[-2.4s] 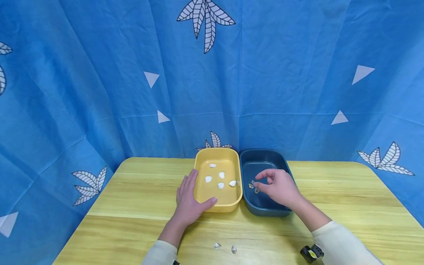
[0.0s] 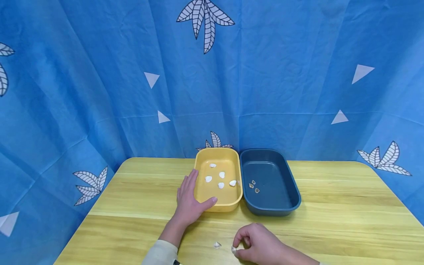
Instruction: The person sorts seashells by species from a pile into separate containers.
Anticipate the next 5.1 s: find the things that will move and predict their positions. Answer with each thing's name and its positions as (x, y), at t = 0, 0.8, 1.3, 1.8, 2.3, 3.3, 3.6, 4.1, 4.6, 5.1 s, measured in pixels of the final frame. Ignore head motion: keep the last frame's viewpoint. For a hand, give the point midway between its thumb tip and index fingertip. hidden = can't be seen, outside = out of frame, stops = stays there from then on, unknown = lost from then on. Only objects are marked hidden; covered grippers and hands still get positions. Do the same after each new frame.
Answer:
small gray-white spiral seashell: (234, 250) (228, 252) (230, 252) (232, 255) (231, 255) (233, 260) (236, 251) (244, 220) (250, 182) (251, 164)
right hand: (235, 250) (231, 251) (233, 252) (232, 255) (232, 254) (234, 258) (236, 253) (244, 221) (249, 183) (251, 164)

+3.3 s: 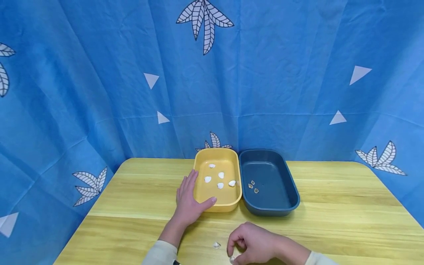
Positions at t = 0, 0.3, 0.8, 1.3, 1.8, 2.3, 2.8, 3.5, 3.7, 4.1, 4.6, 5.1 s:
small gray-white spiral seashell: (233, 260) (236, 251) (243, 220) (249, 182) (250, 164) (250, 167) (250, 169) (248, 180) stops
right hand: (233, 258) (236, 253) (244, 221) (249, 183) (250, 164) (250, 166) (250, 168) (249, 167) (246, 170) (238, 181) (226, 209) (219, 235)

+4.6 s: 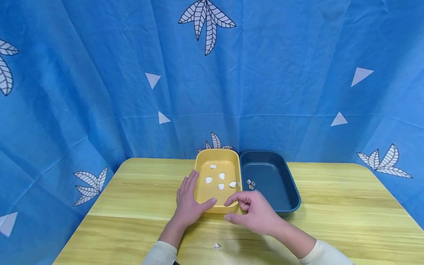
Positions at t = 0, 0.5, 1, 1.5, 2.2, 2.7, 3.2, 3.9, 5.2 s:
small white conical seashell: (217, 245) (217, 245) (217, 245) (217, 247) (221, 243) (222, 240) (224, 241) (230, 232) (252, 167)
right hand: (227, 211) (219, 237) (217, 244) (219, 248) (222, 242) (221, 241) (224, 241) (230, 231) (252, 167)

